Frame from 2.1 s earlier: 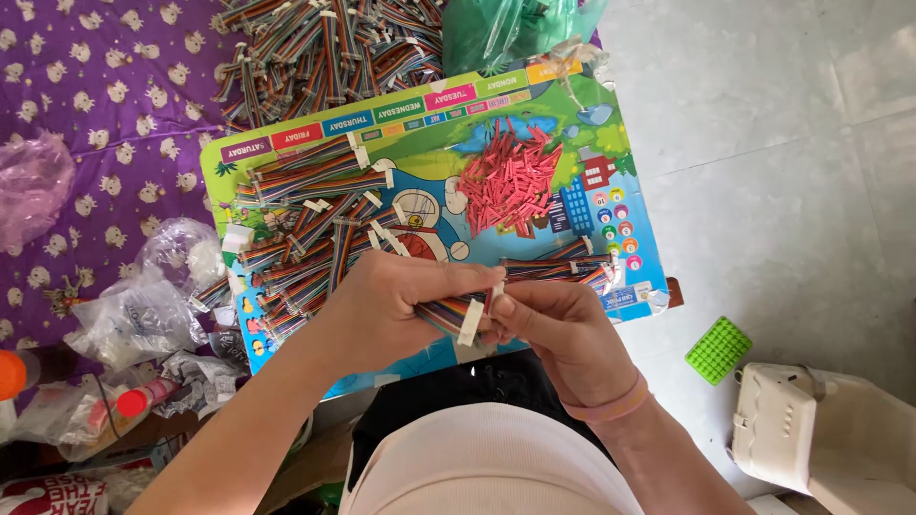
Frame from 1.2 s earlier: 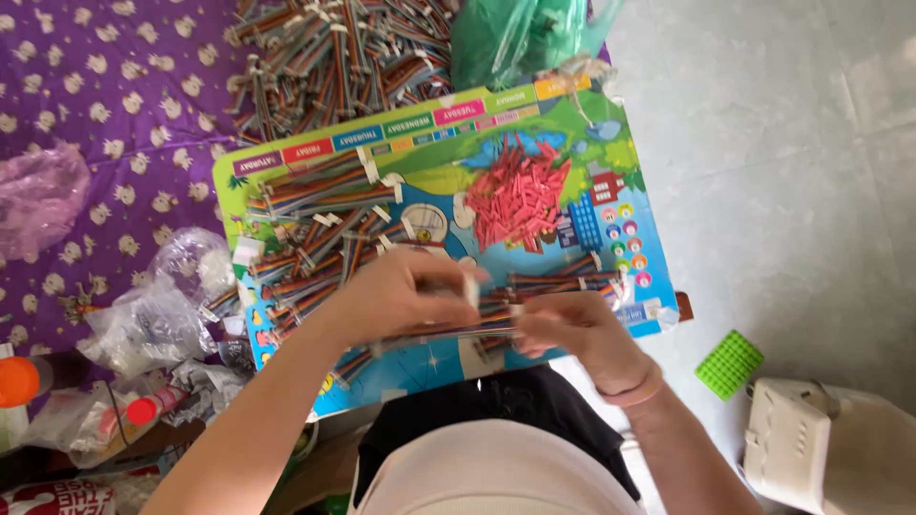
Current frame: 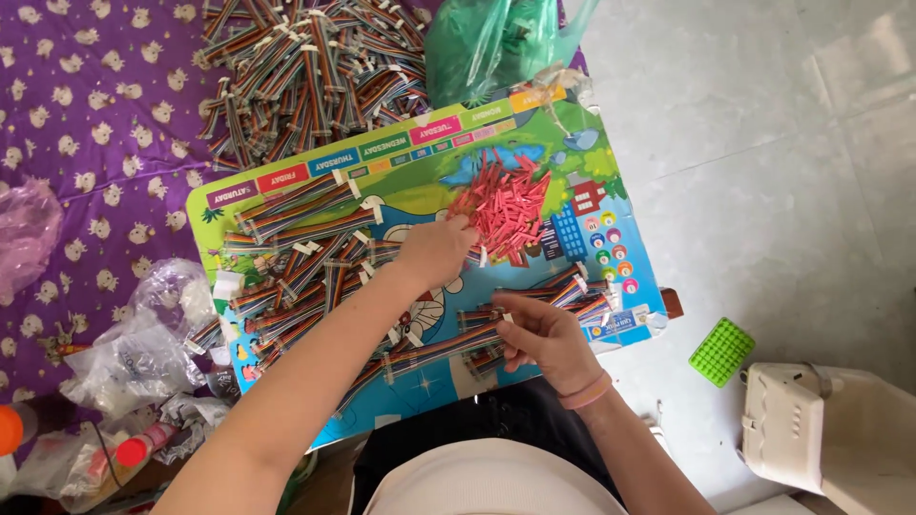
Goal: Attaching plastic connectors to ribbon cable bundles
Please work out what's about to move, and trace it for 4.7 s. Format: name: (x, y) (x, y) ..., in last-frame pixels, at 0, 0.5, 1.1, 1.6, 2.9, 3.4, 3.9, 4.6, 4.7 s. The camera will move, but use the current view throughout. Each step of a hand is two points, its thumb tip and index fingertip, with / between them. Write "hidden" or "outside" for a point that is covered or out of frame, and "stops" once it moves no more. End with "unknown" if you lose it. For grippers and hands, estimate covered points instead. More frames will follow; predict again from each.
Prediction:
rainbow ribbon cable with wide white connector: (467, 253) (454, 257) (439, 322) (438, 353) (435, 361) (449, 346) (463, 278) (409, 244) (425, 259)
rainbow ribbon cable: (444, 348) (427, 336) (422, 325) (401, 304) (415, 332) (423, 338) (527, 314) (492, 319) (492, 319)
left hand: (458, 253)/(470, 247) (471, 257)/(484, 249) (461, 338)/(475, 294) (456, 341)/(490, 313) (466, 354)/(498, 318) (486, 368)/(499, 329) (470, 295)/(468, 281) (407, 256)/(403, 251) (414, 273)/(419, 266)
right hand: (496, 327)/(493, 303) (488, 287)/(475, 284) (489, 318)/(474, 289) (491, 333)/(478, 322) (490, 348)/(474, 358) (493, 360)/(484, 365) (586, 290)/(576, 299) (475, 279)/(462, 276) (487, 267)/(475, 260)

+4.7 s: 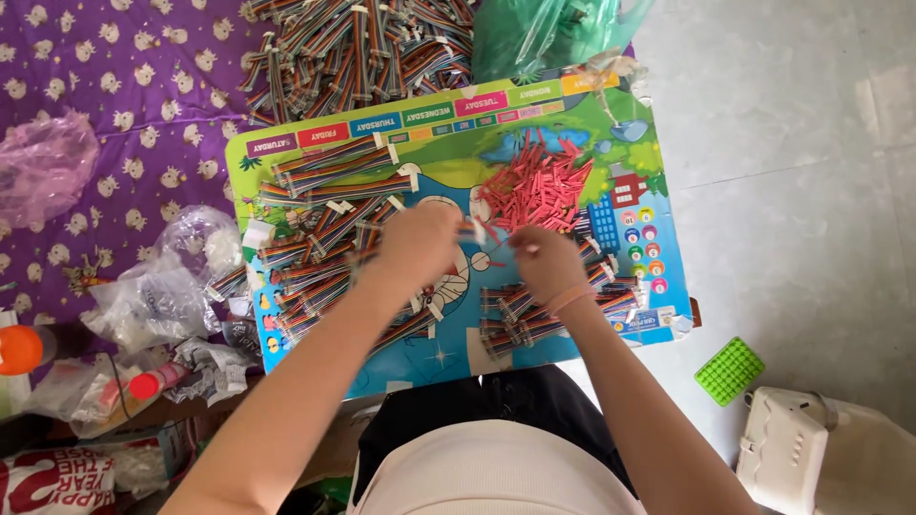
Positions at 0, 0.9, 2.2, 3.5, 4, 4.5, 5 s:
rainbow ribbon cable with wide white connector: (461, 230) (415, 245) (462, 330) (465, 300) (461, 306) (340, 247) (314, 258)
rainbow ribbon cable: (401, 332) (396, 339) (417, 282) (442, 283) (438, 299) (504, 306) (559, 282)
left hand: (449, 243)/(453, 237) (435, 250)/(441, 240) (476, 327)/(512, 296) (514, 313)/(523, 272) (500, 321)/(512, 289) (407, 262)/(395, 233) (365, 251)/(349, 268)
right hand: (521, 246)/(509, 239) (436, 315)/(441, 305) (506, 318)/(497, 305) (515, 303)/(499, 291) (512, 317)/(500, 305) (588, 307)/(573, 310) (605, 282)/(605, 285)

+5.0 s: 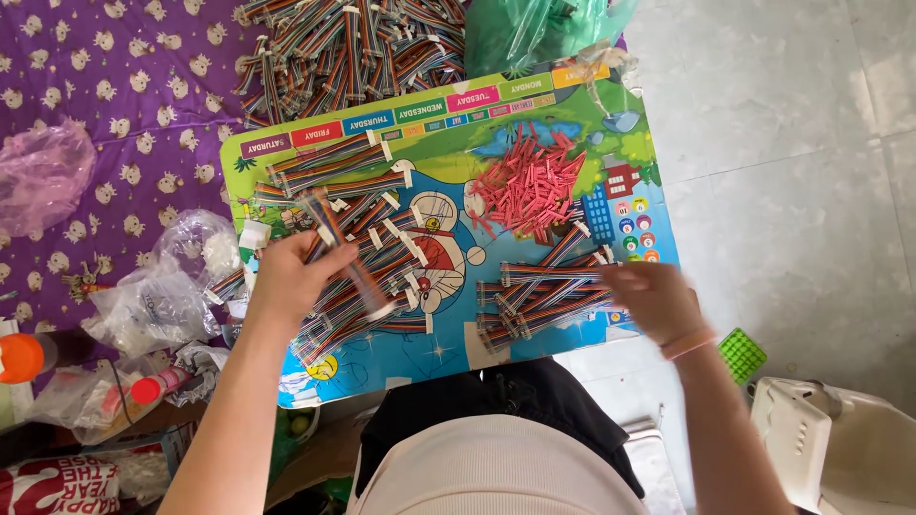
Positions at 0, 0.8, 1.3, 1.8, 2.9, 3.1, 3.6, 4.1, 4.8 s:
rainbow ribbon cable with wide white connector: (309, 252) (473, 208) (517, 264) (486, 277) (489, 305) (481, 308) (475, 307) (477, 301) (445, 267)
rainbow ribbon cable: (346, 255) (618, 232) (529, 246) (487, 261) (463, 263) (466, 278) (459, 282) (461, 283) (465, 293)
left hand: (360, 244)/(345, 262) (464, 207)/(469, 200) (525, 253)/(571, 239) (513, 301)/(530, 261) (486, 307)/(543, 276) (505, 308)/(536, 275) (499, 303)/(535, 273) (514, 325)/(537, 273) (489, 295)/(495, 265)
right hand: (601, 270)/(601, 274) (668, 257)/(674, 236) (553, 252)/(533, 253) (541, 287)/(533, 251) (542, 294)/(516, 297) (539, 296)/(517, 296) (537, 302)/(514, 309) (533, 299)/(514, 309) (531, 297)/(522, 312)

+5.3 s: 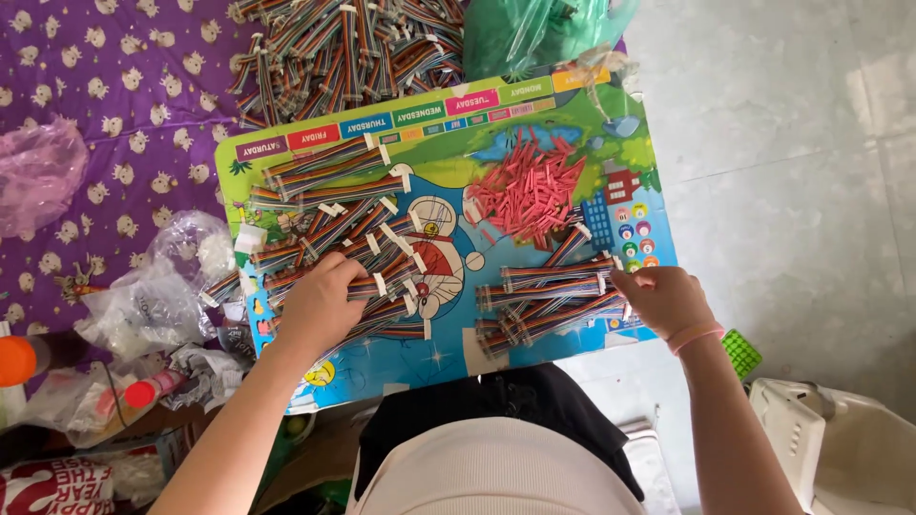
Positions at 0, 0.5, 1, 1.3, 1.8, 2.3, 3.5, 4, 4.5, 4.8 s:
rainbow ribbon cable with wide white connector: (358, 288) (369, 284) (472, 228) (484, 222) (484, 286) (481, 300) (481, 313) (479, 305) (362, 291) (366, 289)
rainbow ribbon cable: hidden (357, 272) (454, 318) (453, 306) (445, 310) (442, 269) (458, 298) (457, 302) (559, 289) (551, 284)
left hand: (371, 293)/(364, 284) (368, 289)/(376, 275) (466, 220)/(478, 217) (475, 233)/(493, 213) (497, 285)/(519, 259) (510, 306)/(531, 264) (518, 315)/(540, 280) (523, 322)/(532, 292) (387, 303)/(375, 287) (378, 300)/(377, 286)
right hand: (609, 273)/(621, 290) (475, 271)/(468, 237) (497, 297)/(492, 286) (517, 276)/(509, 267) (519, 273)/(506, 262) (523, 292)/(521, 262) (531, 298)/(514, 297) (529, 322)/(516, 326) (618, 282)/(611, 287) (605, 264)/(604, 276)

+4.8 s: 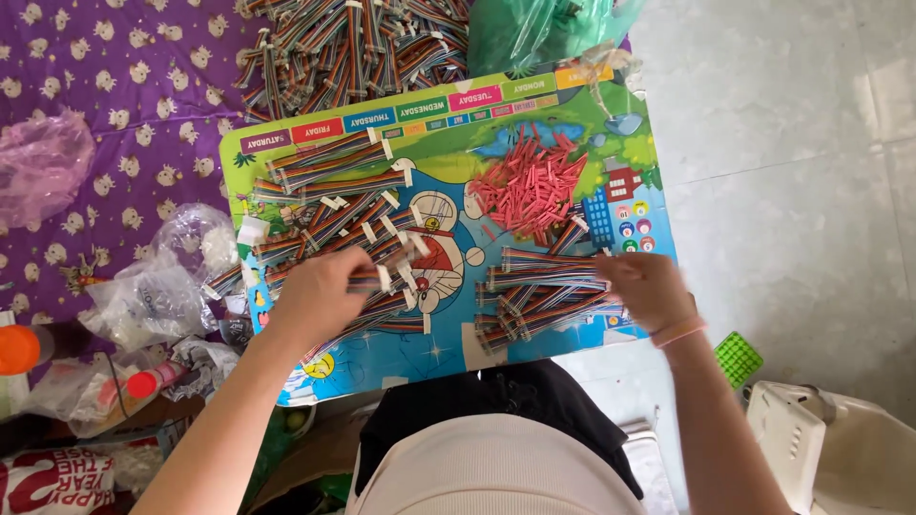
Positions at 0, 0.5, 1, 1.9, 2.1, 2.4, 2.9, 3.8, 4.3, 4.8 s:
rainbow ribbon cable with wide white connector: (361, 279) (484, 235) (498, 259) (478, 312) (478, 315) (486, 306) (476, 296) (364, 299) (537, 224) (544, 200)
rainbow ribbon cable: (369, 272) (461, 341) (468, 289) (451, 274) (453, 274) (455, 276) (458, 294) (540, 253) hidden hidden
rainbow ribbon cable: hidden hidden hidden hidden hidden hidden hidden hidden (448, 342) (472, 319)
left hand: (372, 290)/(372, 277) (478, 225)/(490, 226) (501, 260)/(525, 238) (502, 311)/(531, 283) (501, 308)/(534, 285) (509, 306)/(536, 280) (518, 320)/(528, 290) (365, 303)/(371, 292) (543, 235)/(543, 218) (549, 213)/(544, 204)
right hand: (599, 259)/(598, 270) (517, 306)/(512, 296) (524, 265)/(522, 261) (522, 299)/(511, 293) (519, 303)/(505, 297) (530, 296)/(510, 292) (522, 317)/(507, 314) (549, 268)/(537, 264) (500, 313)/(495, 306) (531, 302)/(523, 295)

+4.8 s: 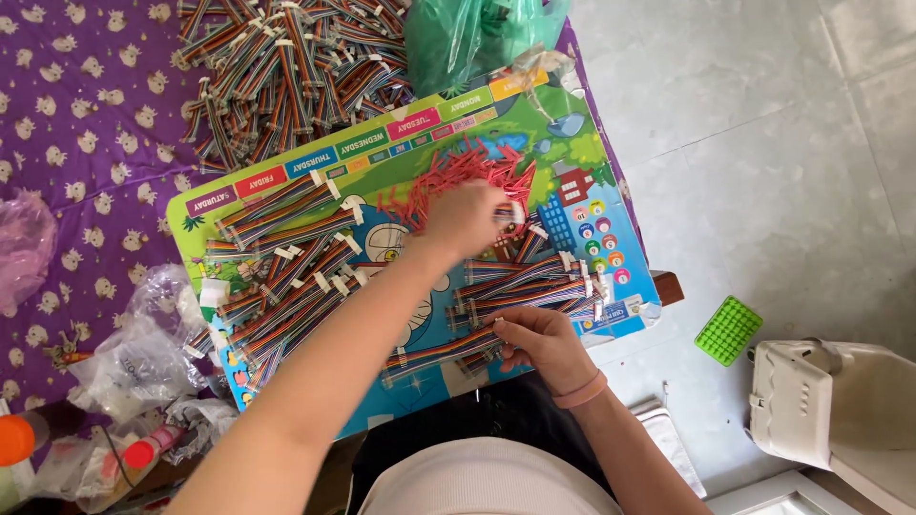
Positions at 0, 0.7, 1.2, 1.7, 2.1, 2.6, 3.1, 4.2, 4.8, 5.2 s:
rainbow ribbon cable with wide white connector: (499, 215) (528, 223) (515, 268) (437, 313) (443, 324) (439, 346) (451, 379) (415, 390) (407, 330) (315, 305)
rainbow ribbon cable: (441, 352) (452, 348) (465, 320) (426, 323) (427, 326) (395, 333) (395, 342) (389, 360) (439, 345) (516, 303)
left hand: (507, 227)/(500, 219) (519, 223)/(529, 218) (521, 276)/(546, 260) (464, 326)/(476, 292) (464, 334)/(480, 290) (458, 354)/(473, 313) (451, 375)/(483, 332) (464, 453)/(465, 340) (444, 343)/(445, 313) (327, 311)/(319, 299)
right hand: (496, 326)/(490, 317) (507, 326)/(498, 313) (523, 291)/(513, 284) (480, 314)/(463, 304) (480, 315)/(465, 306) (480, 326)/(483, 290) (482, 334)/(478, 352) (470, 351)/(461, 368) (492, 314)/(481, 330) (570, 264)/(583, 277)

